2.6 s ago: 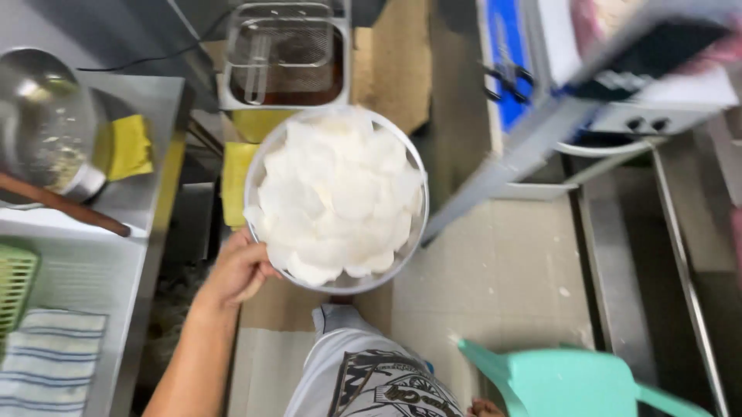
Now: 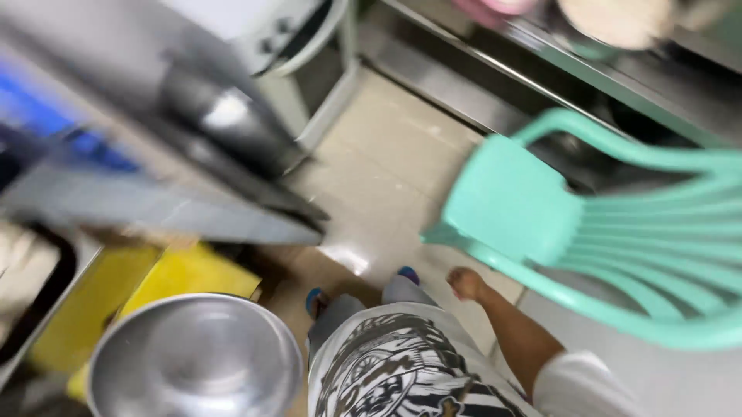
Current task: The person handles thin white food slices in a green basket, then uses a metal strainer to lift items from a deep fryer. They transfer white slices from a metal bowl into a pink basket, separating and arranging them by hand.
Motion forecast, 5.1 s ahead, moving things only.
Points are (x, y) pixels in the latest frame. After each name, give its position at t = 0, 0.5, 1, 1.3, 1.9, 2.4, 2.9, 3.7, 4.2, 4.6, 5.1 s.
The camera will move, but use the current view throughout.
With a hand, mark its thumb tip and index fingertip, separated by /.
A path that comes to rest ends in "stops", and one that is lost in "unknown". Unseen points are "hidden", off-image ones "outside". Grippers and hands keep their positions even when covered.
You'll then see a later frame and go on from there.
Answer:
shallow steel bowl: hidden (378, 173) (513, 35) outside outside outside stops
right hand: (451, 277)/(449, 283) (454, 231)/(445, 231) (501, 122)/(497, 119) (570, 55)/(558, 61) outside outside outside outside outside unknown

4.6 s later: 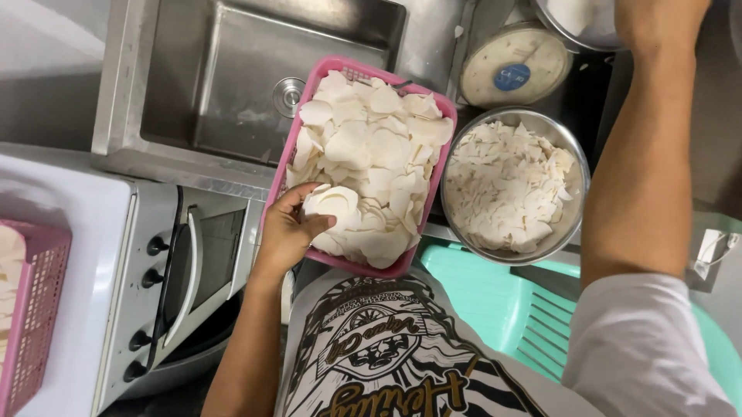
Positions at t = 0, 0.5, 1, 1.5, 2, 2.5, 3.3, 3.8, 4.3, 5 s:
handful of white slices: (530, 63) (566, 19) (566, 19) (566, 19) (566, 19) (566, 19) (566, 19) (566, 19) hidden hidden
small stack of white slices: (332, 206) (331, 199) (332, 172) (354, 160) (335, 175) (321, 186) (313, 199) (314, 203) (316, 209) (505, 47)
handful of white slices: hidden hidden hidden hidden hidden hidden (361, 140) (391, 155) outside outside
left hand: (339, 221)/(323, 184) (337, 216)/(323, 180) (339, 185)/(319, 153) (362, 178)/(349, 142) (341, 192)/(324, 150) (329, 202)/(311, 160) (321, 216)/(301, 179) (321, 219)/(304, 180) (320, 226)/(309, 190) (500, 68)/(503, 9)

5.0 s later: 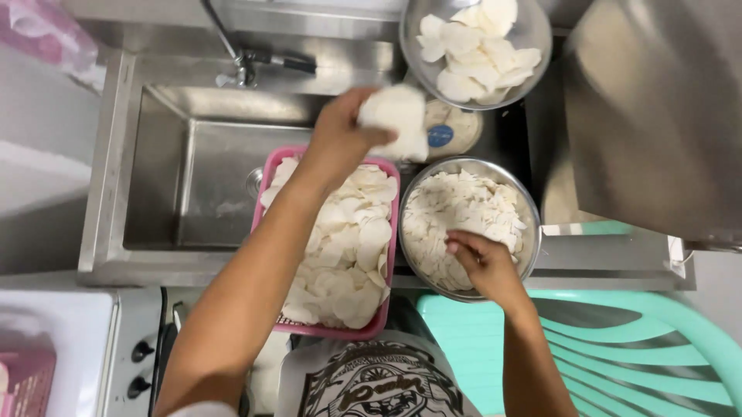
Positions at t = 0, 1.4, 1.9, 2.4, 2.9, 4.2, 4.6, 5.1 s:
handful of white slices: hidden (333, 288) (336, 290) (335, 305) (331, 309) (453, 45) hidden hidden
handful of white slices: hidden hidden hidden hidden hidden hidden (320, 271) (315, 293)
left hand: (393, 138)/(386, 96) (326, 303)/(309, 259) (336, 317)/(322, 278) (321, 320)/(323, 298) (315, 327)/(299, 283) (310, 315)/(287, 278) (320, 311)/(300, 264) (306, 333)/(308, 284)
right hand: (452, 247)/(448, 235) (346, 258)/(323, 236) (341, 317)/(325, 269) (348, 312)/(334, 297) (350, 322)/(335, 303) (489, 63)/(500, 53) (338, 272)/(328, 241) (332, 311)/(314, 271)

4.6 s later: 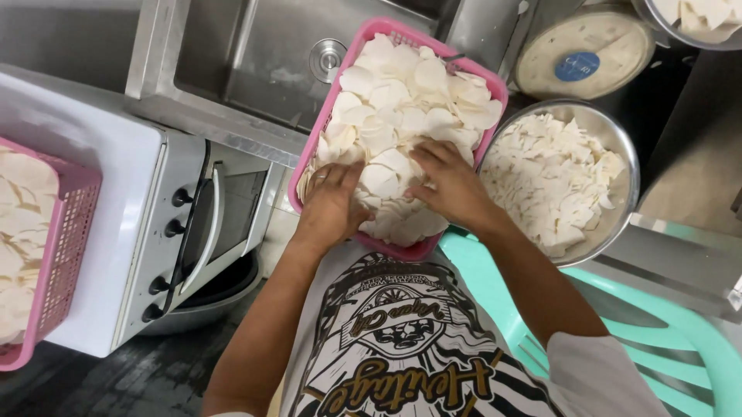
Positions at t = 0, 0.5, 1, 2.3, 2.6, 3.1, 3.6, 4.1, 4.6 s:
handful of white slices: (388, 180) (374, 200) (370, 210) (522, 122) outside outside hidden hidden hidden
handful of white slices: hidden hidden hidden hidden hidden hidden (432, 168) (440, 141) (428, 141)
left hand: (369, 219)/(362, 163) (351, 236)/(367, 188) (339, 220)/(357, 209) (347, 205)/(355, 194) (354, 209)/(356, 197) (355, 202)/(346, 188) (354, 205)/(347, 193) (352, 205)/(343, 191) (348, 205)/(340, 193)
right hand: (407, 186)/(407, 149) (382, 223)/(376, 176) (375, 224)/(375, 183) (512, 144)/(535, 104) outside (566, 107)/(578, 91) (431, 183)/(439, 146) (426, 149)/(441, 122) (419, 166)/(420, 125)

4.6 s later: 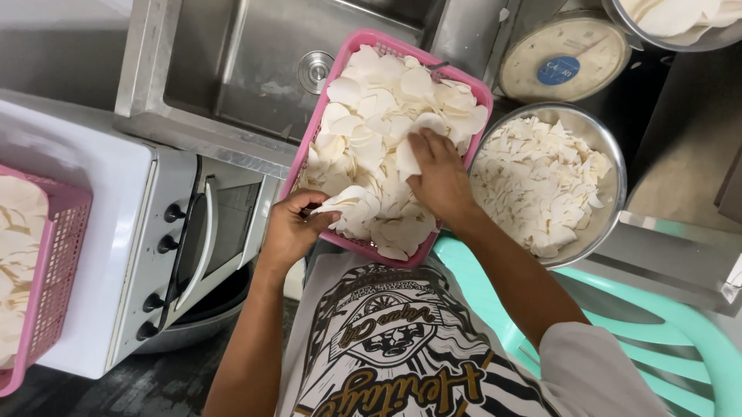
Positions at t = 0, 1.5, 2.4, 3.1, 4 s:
small stack of white slices: (348, 204) (348, 207) (328, 189) (320, 191) (323, 194)
handful of white slices: (417, 148) outside hidden hidden hidden
handful of white slices: hidden hidden (363, 201) (353, 199) outside
left hand: (340, 215)/(333, 204) (341, 218)/(334, 205) (329, 204)/(314, 195) (324, 207)/(309, 198) (322, 210)/(314, 199)
right hand: (410, 174)/(409, 134) outside (360, 204)/(370, 168) (343, 205)/(350, 173) outside

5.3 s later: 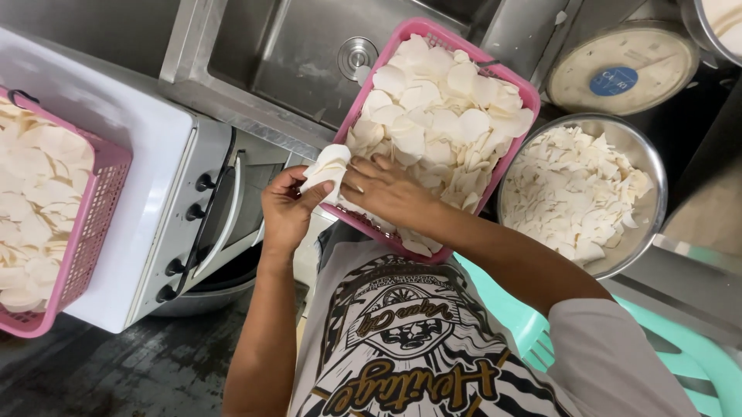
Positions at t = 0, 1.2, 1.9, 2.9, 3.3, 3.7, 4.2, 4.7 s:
small stack of white slices: (327, 170) (320, 165) (317, 174) (455, 121) outside outside hidden hidden
handful of white slices: hidden (448, 169) outside outside hidden hidden hidden hidden
left hand: (335, 184)/(320, 173) (328, 182)/(308, 169) (323, 188)/(309, 178) (460, 146)/(442, 124) outside (599, 44)/(574, 6) (336, 168)/(331, 158) (284, 189)/(282, 181)
right hand: (358, 196)/(344, 191) (464, 155)/(469, 123) outside (619, 210)/(612, 209) (606, 285)/(598, 278) (583, 282)/(580, 276) (533, 240)/(534, 230) (411, 184)/(419, 169)

